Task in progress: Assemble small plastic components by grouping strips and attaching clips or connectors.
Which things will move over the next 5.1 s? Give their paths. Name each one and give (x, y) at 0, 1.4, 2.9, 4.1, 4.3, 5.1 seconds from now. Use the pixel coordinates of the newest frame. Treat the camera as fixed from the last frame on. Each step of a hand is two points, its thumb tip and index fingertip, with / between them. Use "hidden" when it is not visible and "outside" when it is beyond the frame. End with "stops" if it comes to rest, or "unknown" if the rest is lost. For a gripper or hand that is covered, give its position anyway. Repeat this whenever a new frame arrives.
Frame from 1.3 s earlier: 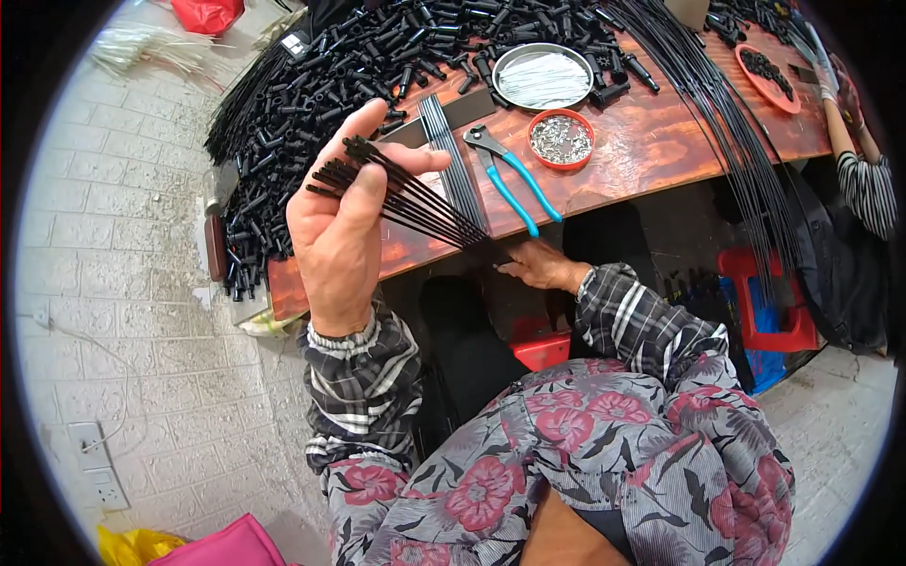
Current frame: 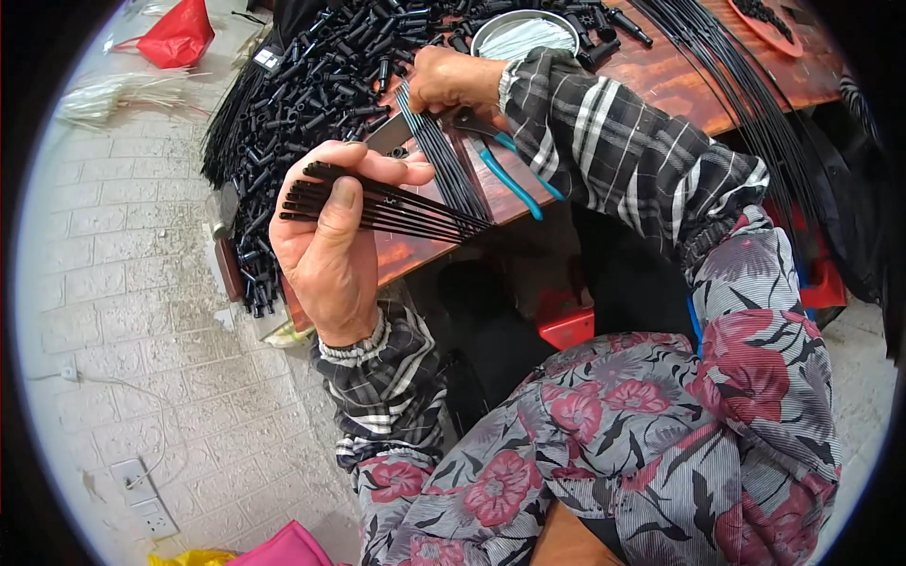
bundle of black umbrella ribs: (425, 215) (389, 157) (431, 182) (435, 181) stops
thin metal wire: hidden (361, 60) (370, 87) stops
left hand: (356, 194)/(372, 156) (362, 114)/(378, 91) (408, 115)/(424, 95) (433, 115)/(440, 97) (436, 110)/(444, 99) (434, 101)/(447, 102)
right hand: (420, 124)/(436, 122) (463, 50)/(414, 57) (423, 34)/(379, 58) (415, 27)/(373, 48) (408, 31)/(374, 47) (397, 39)/(368, 44)

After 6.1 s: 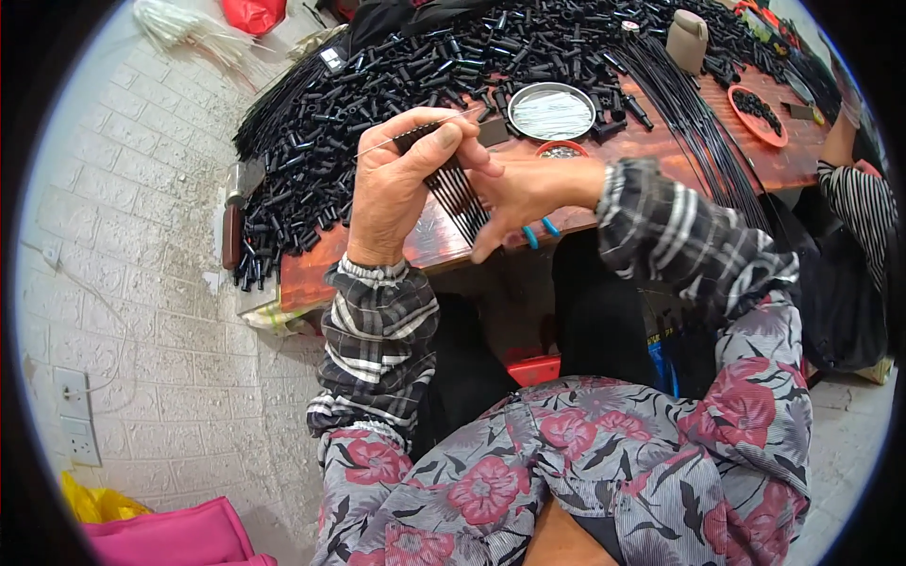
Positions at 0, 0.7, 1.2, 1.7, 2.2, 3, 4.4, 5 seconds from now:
bundle of black umbrella ribs: (460, 201) (451, 249) (475, 321) (462, 273) hidden hidden hidden hidden
thin metal wire: (425, 127) (444, 327) (454, 405) (370, 235) hidden hidden hidden hidden
thin metal wire: hidden hidden hidden hidden (491, 123) (480, 136) (464, 136) (469, 133)
left hand: (458, 137)/(479, 136) (504, 208)/(493, 167) (502, 212)/(487, 173) (505, 222)/(495, 184) unknown
right hand: (490, 254)/(491, 220) (472, 282)/(454, 257) (521, 317)/(500, 285) (583, 123)/(582, 121) (523, 130)/(524, 133) (518, 141)/(488, 142) (496, 142)/(477, 139) (506, 135)/(480, 138)

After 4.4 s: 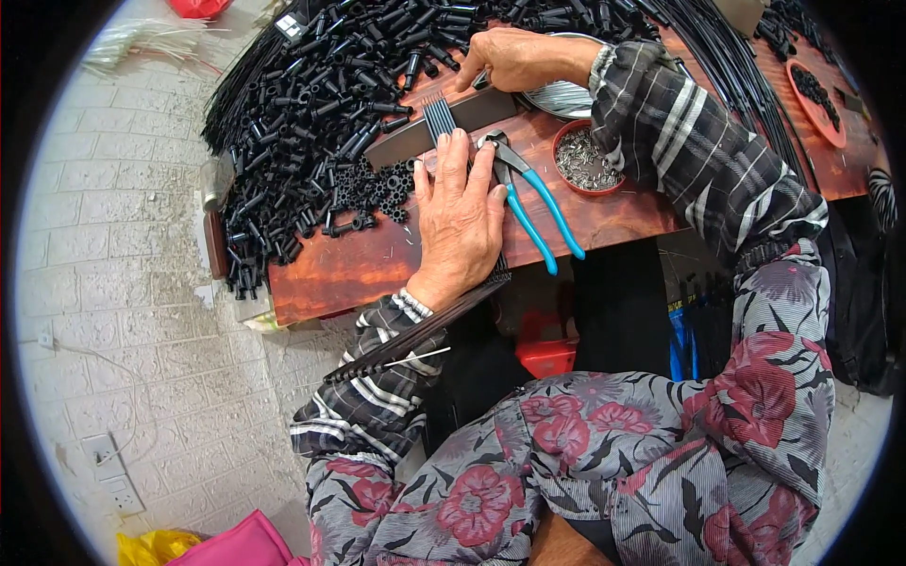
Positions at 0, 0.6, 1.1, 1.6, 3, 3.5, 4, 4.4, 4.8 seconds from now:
thin metal wire: hidden hidden (422, 367) (421, 371) (390, 361) hidden hidden hidden hidden
thin metal wire: (452, 92) (458, 87) (447, 97) (440, 96) (475, 75) (453, 88) (444, 92) (441, 92) (436, 94)
right hand: (491, 97)/(469, 94) (503, 87)/(473, 91) (488, 91)/(467, 93) (477, 98)/(464, 94) (519, 89)/(513, 83) (491, 97)/(470, 95) (498, 90)/(465, 91) (494, 90)/(464, 92) (501, 87)/(462, 94)

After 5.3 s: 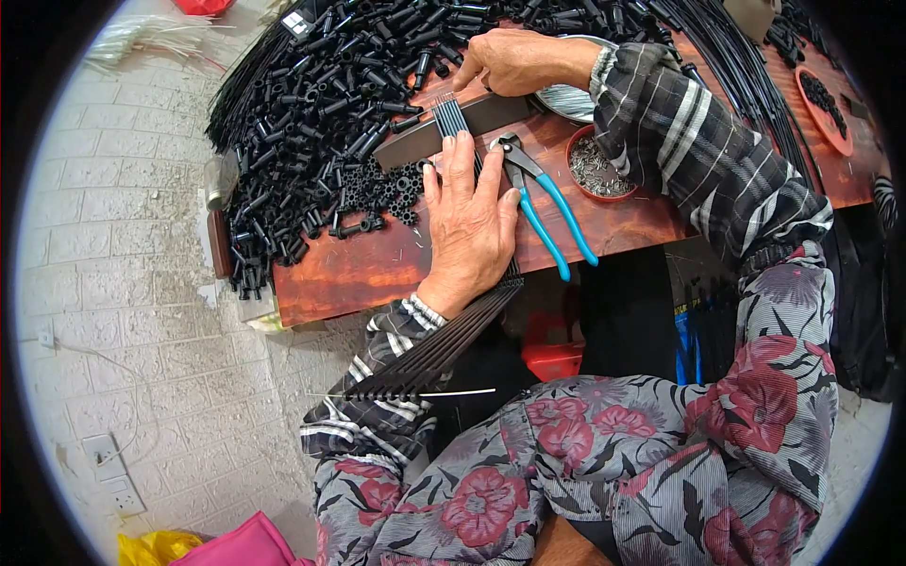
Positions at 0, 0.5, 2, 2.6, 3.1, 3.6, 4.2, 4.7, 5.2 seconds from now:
bundle of black umbrella ribs: hidden hidden (498, 271) (439, 224) (439, 174) (466, 254) (425, 195) (519, 196) (480, 277)
thin metal wire: hidden hidden (437, 301) hidden hidden (510, 353) (556, 185) hidden hidden
thin metal wire: (442, 96) (443, 98) (442, 95) hidden hidden (514, 337) (535, 176) hidden hidden
right hand: (511, 88)/(469, 98) (506, 89)/(469, 98) (512, 161)/(480, 144) (493, 276)/(483, 247) outside outside (448, 184)/(409, 188) (525, 282)/(525, 273) (503, 342)/(506, 332)

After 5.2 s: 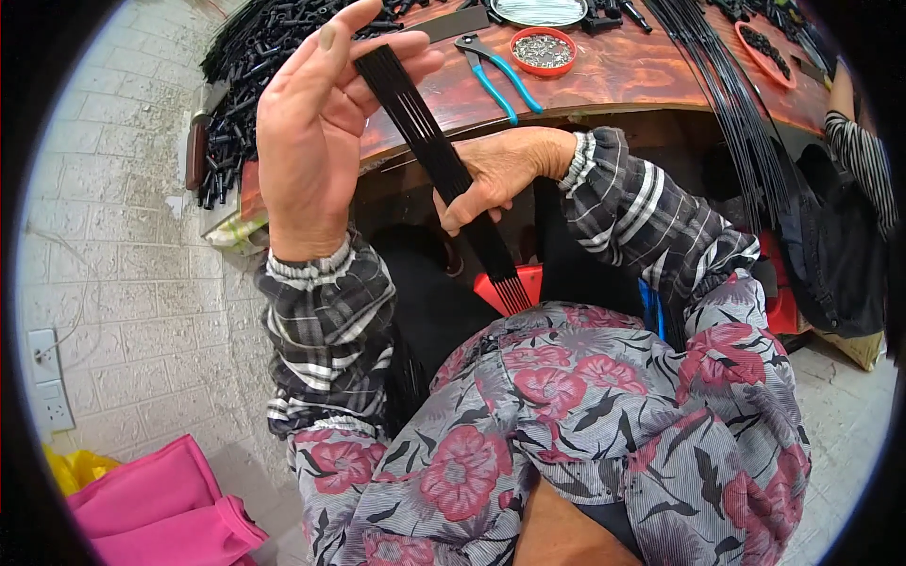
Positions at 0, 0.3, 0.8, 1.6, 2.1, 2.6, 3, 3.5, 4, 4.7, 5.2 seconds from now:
bundle of black umbrella ribs: (446, 170) (499, 246) (478, 273) (482, 275) (483, 273) (477, 272) (481, 294) (484, 271) (483, 272) stops
thin metal wire: hidden hidden (432, 167) (436, 165) (436, 169) (434, 166) (447, 186) (467, 177) (470, 171) (455, 179) (449, 175)
thin metal wire: hidden hidden (429, 158) (421, 159) (424, 162) (420, 159) (439, 176) (461, 167) (464, 161) (449, 169) (442, 166)
black plastic tube connector: hidden hidden hidden hidden hidden hidden hidden hidden (245, 83) (269, 142) (263, 149)
left hand: (310, 56)/(367, 25) (178, 256)/(342, 52) (414, 206)/(445, 198) (416, 196)/(427, 184) (420, 201)/(423, 189) (413, 202)/(419, 193) (352, 214)/(357, 198) (299, 90)/(305, 71) (266, 78)/(268, 80) (292, 142)/(289, 140) (288, 150)/(284, 150)
right hand: (466, 236)/(470, 235) (472, 206)/(461, 229) (431, 238)/(441, 261) (435, 227)/(444, 252) (440, 225)/(455, 250) (441, 219)/(445, 243) (458, 236)/(457, 258) (475, 220)/(474, 247) (478, 214)/(474, 239) (464, 228)/(464, 257) (460, 224)/(461, 251)

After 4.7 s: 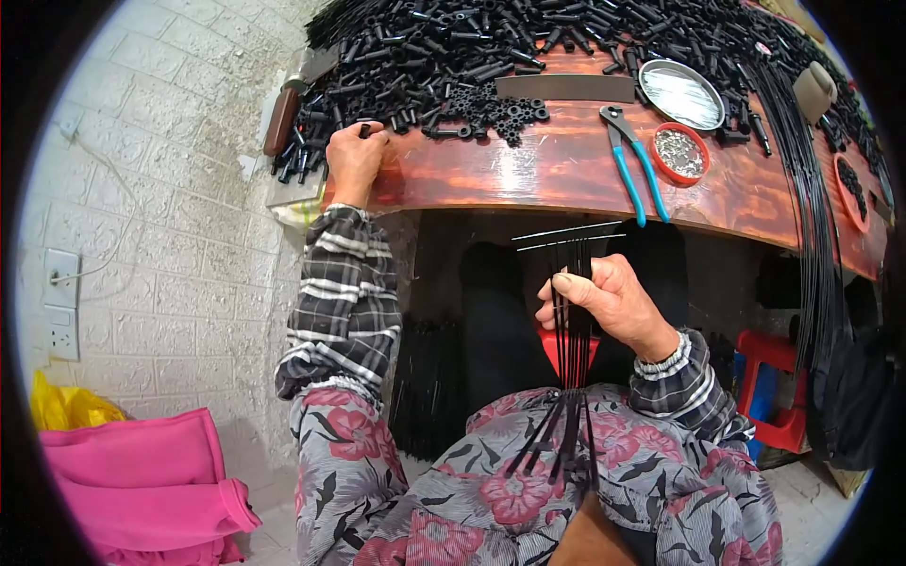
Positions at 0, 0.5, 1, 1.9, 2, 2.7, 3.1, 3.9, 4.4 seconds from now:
black plastic tube connector: (368, 130) (357, 134) (379, 143) (531, 209) stops
left hand: (394, 139)/(389, 134) (383, 144)/(378, 142) (407, 159)/(398, 156) (526, 216)/(535, 189) (525, 217)/(535, 190) (521, 222)/(526, 191) (521, 222)/(526, 191) (521, 227)/(524, 191) (525, 230)/(524, 196)

